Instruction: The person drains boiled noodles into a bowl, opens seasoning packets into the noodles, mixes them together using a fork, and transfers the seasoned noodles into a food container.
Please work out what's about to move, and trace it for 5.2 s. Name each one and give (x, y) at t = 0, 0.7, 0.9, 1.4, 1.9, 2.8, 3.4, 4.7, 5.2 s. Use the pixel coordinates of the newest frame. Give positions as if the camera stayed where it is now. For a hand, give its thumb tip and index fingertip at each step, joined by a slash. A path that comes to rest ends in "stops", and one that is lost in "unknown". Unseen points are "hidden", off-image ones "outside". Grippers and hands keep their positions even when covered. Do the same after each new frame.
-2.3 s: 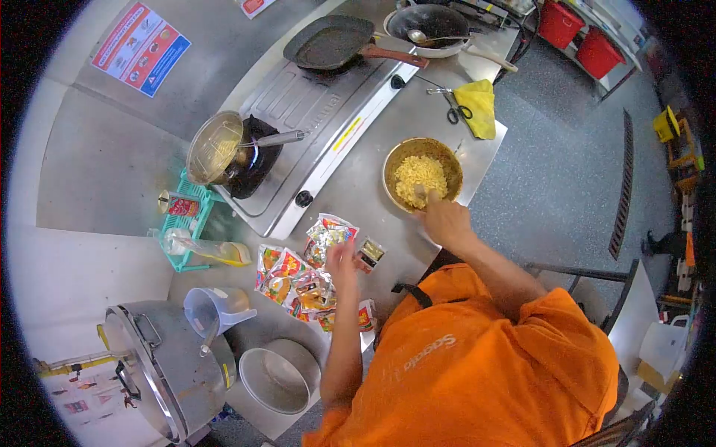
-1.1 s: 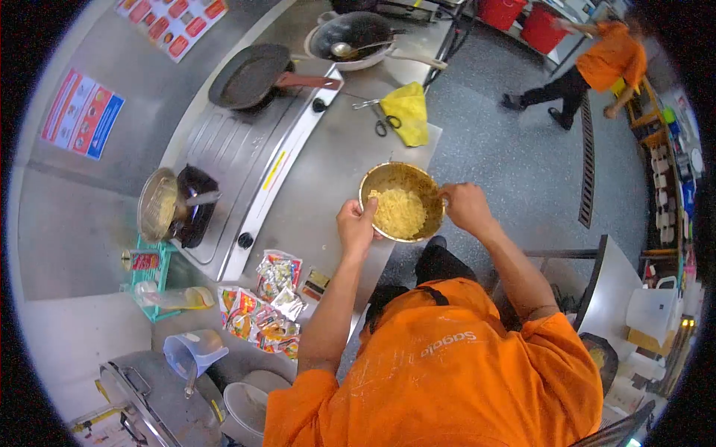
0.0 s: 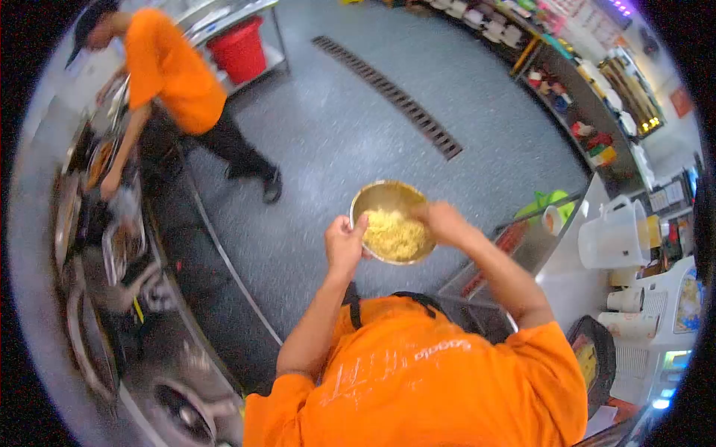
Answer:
metal mixing bowl: (394, 222) (499, 75) (513, 65) (550, 56) (570, 60) (597, 76) (606, 80) stops
metal fork: (412, 218) (505, 93) (519, 79) (557, 65) (574, 71) (600, 84) (612, 87) stops
yellow noodles: (393, 234) (497, 77) (511, 66) (549, 57) (570, 61) (595, 76) (605, 81) stops
left hand: (367, 217)/(356, 233) (485, 68)/(477, 72) (504, 57)/(497, 60) (543, 50)/(538, 50) (565, 55)/(561, 54) (592, 70)/(590, 69) (601, 74)/(599, 74) stops
right hand: (430, 216)/(417, 210) (513, 100)/(510, 100) (527, 82)/(523, 83) (562, 68)/(560, 69) (578, 74)/(577, 74) (602, 86)/(601, 86) (614, 90)/(613, 90) (613, 86)/(613, 86) (611, 86)/(610, 85)

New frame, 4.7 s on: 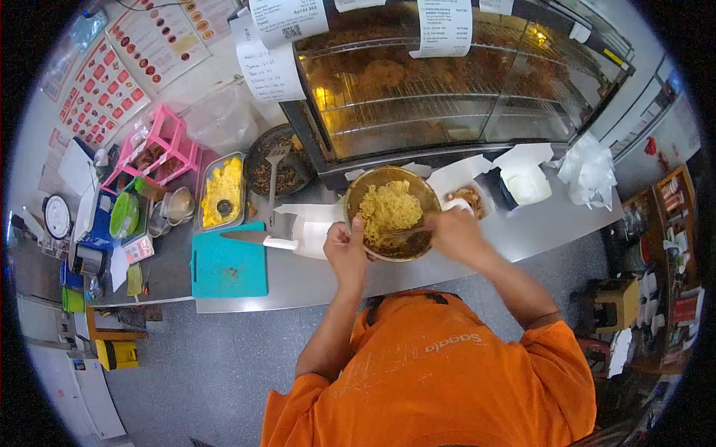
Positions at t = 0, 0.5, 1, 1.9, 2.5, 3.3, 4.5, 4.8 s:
metal mixing bowl: (392, 213) (396, 230) (388, 239) (382, 241) (391, 250) (392, 245) (387, 237) (380, 237)
metal fork: (412, 230) (407, 216) (410, 251) (425, 243) (422, 270) (404, 233) (414, 213) (389, 240)
yellow noodles: (390, 210) (394, 240) (381, 244) (382, 245) (387, 260) (389, 253) (377, 236) (376, 244)
left hand: (358, 218)/(355, 237) (357, 227)/(353, 246) (362, 233)/(355, 250) (351, 238)/(346, 259) (360, 240)/(352, 258) (359, 238)/(353, 252) (353, 234)/(352, 250) (349, 237)/(347, 251)
right hand: (441, 225)/(435, 218) (430, 215)/(418, 213) (419, 246)/(413, 245) (443, 240)/(433, 237) (434, 268)/(428, 263) (426, 247)/(419, 241) (443, 213)/(434, 210) (425, 238)/(415, 234)

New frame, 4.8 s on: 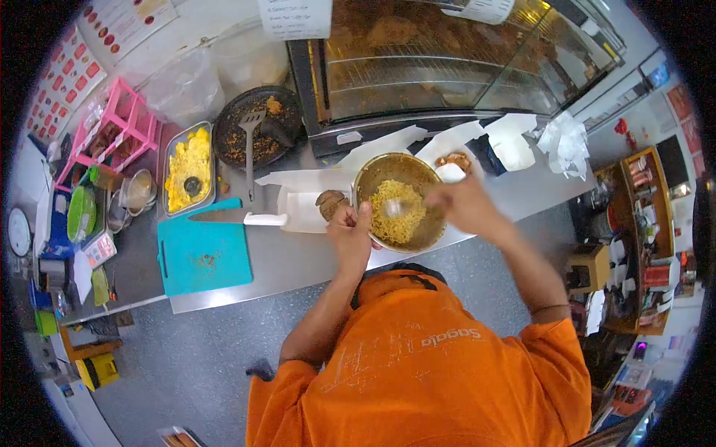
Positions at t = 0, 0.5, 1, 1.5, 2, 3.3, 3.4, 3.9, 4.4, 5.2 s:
metal mixing bowl: (399, 202) (401, 211) (406, 203) (403, 208) (412, 209) (470, 225) (472, 228) (483, 294) (492, 392) (559, 375)
metal fork: (412, 205) (414, 214) (465, 182) (450, 208) (441, 204) (492, 195) (493, 235) (497, 293) (522, 371) (557, 361)
yellow noodles: (396, 210) (393, 218) (413, 195) (405, 214) (408, 208) (473, 225) (473, 232) (486, 299) (496, 394) (555, 381)
left hand: (365, 204)/(361, 220) (371, 210)/(362, 229) (370, 204)/(362, 227) (372, 208)/(364, 228) (380, 213)/(371, 231) (441, 233)/(439, 252) (444, 236)/(441, 257) (459, 305)/(455, 323) (468, 407)/(465, 413) (546, 385)/(538, 394)
right hand: (452, 201)/(440, 197) (427, 210)/(420, 213) (488, 176)/(483, 177) (464, 207)/(459, 205) (450, 200)/(445, 203) (500, 201)/(492, 198) (507, 227)/(500, 225) (514, 283)/(505, 281) (536, 365)/(534, 361) (561, 357)/(558, 357)

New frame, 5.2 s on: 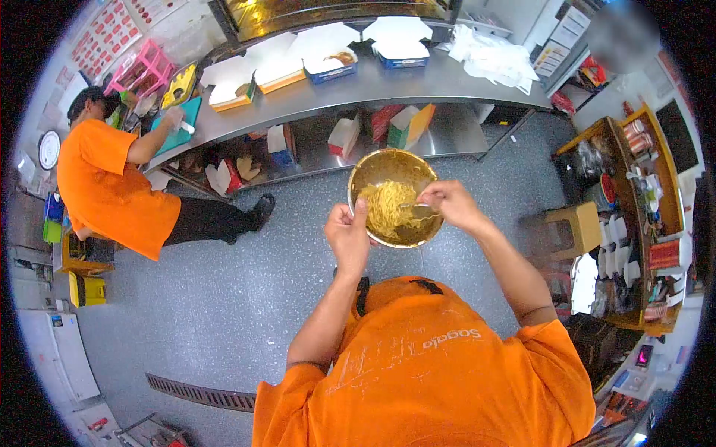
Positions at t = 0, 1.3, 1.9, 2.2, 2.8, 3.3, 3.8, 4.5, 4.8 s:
metal mixing bowl: (395, 198) (419, 203) (407, 202) (398, 205) (379, 192) (351, 180) (326, 179) (285, 174) (292, 179)
metal fork: (418, 206) (446, 197) (444, 166) (428, 173) (400, 198) (399, 154) (337, 138) (350, 156) (298, 178)
yellow noodles: (390, 208) (405, 201) (399, 201) (393, 217) (376, 198) (353, 172) (326, 181) (288, 177) (293, 196)
left hand: (362, 200)/(356, 221) (380, 210)/(382, 227) (365, 209)/(366, 226) (358, 206)/(358, 224) (346, 191)/(342, 211) (313, 187)/(316, 203) (289, 185)/(289, 206) (251, 184)/(254, 203) (258, 183)/(260, 201)
right hand: (423, 197)/(420, 199) (463, 193)/(458, 196) (468, 176)/(460, 172) (444, 181)/(431, 177) (420, 193)/(416, 192) (417, 146)/(411, 152) (359, 125)/(362, 130) (375, 156)/(371, 154) (320, 173)/(313, 169)

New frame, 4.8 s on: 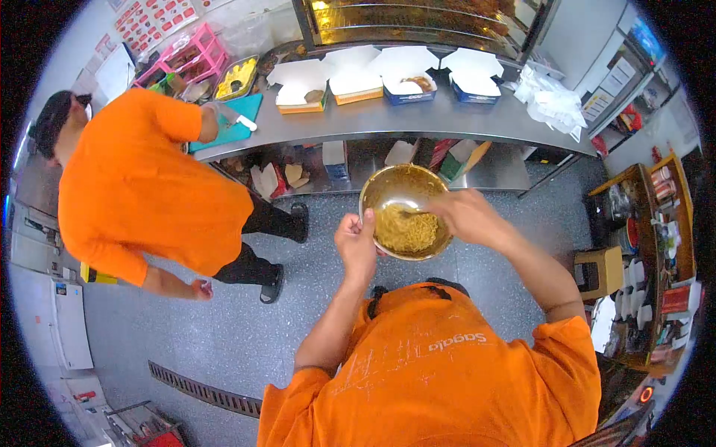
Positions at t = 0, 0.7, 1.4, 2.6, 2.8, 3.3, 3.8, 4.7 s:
metal mixing bowl: (407, 211) (378, 197) (370, 170) (336, 64) (336, 59) (343, 61) (346, 53) (348, 45)
metal fork: (416, 212) (442, 196) (407, 139) (373, 60) (374, 78) (377, 84) (364, 62) (374, 67)
yellow noodles: (406, 229) (383, 211) (376, 165) (332, 76) (331, 71) (347, 71) (349, 68) (350, 74)
left hand: (369, 209)/(367, 228) (341, 203)/(342, 219) (335, 177)/(338, 193) (324, 66)/(322, 78) (327, 61)/(325, 73) (341, 65)/(336, 70) (342, 59)/(338, 61) (344, 53)/(337, 54)
right hand: (442, 212)/(433, 206) (468, 197)/(465, 195) (417, 133)/(414, 137) (387, 63)/(385, 62) (386, 79)/(384, 81) (390, 83)/(387, 84) (376, 68)/(373, 67) (385, 74)/(384, 72)

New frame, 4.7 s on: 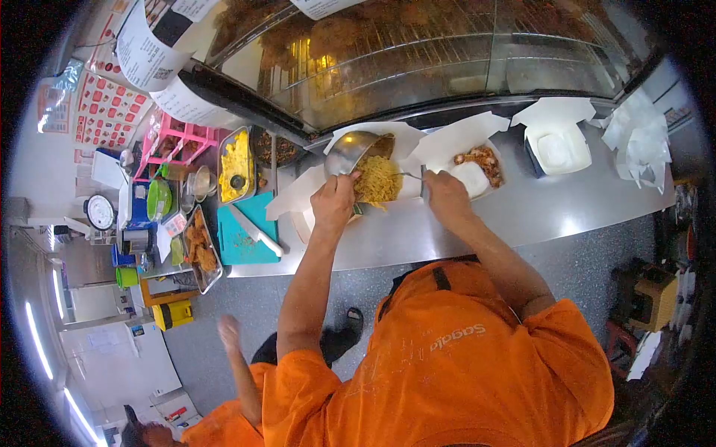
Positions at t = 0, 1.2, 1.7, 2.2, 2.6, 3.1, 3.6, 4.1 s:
metal mixing bowl: (358, 156) (356, 166) (353, 167) (348, 164) (350, 164) (345, 168) (350, 160) (353, 159)
metal fork: (411, 175) (396, 188) (407, 221) (393, 193) (355, 199) (378, 183) (392, 170) hidden
left hand: (356, 175)/(345, 187) (343, 178)/(335, 187) (342, 177)/(331, 188) (340, 180)/(327, 190) (329, 174)/(322, 186) (332, 181)/(324, 192) stops
right hand: (431, 189)/(429, 182) (409, 200)/(408, 198) (419, 225)/(420, 219) (405, 202)/(405, 197) (372, 206)/(372, 202) (385, 207)/(384, 195) (404, 184)/(401, 177) (402, 190)/(402, 183)

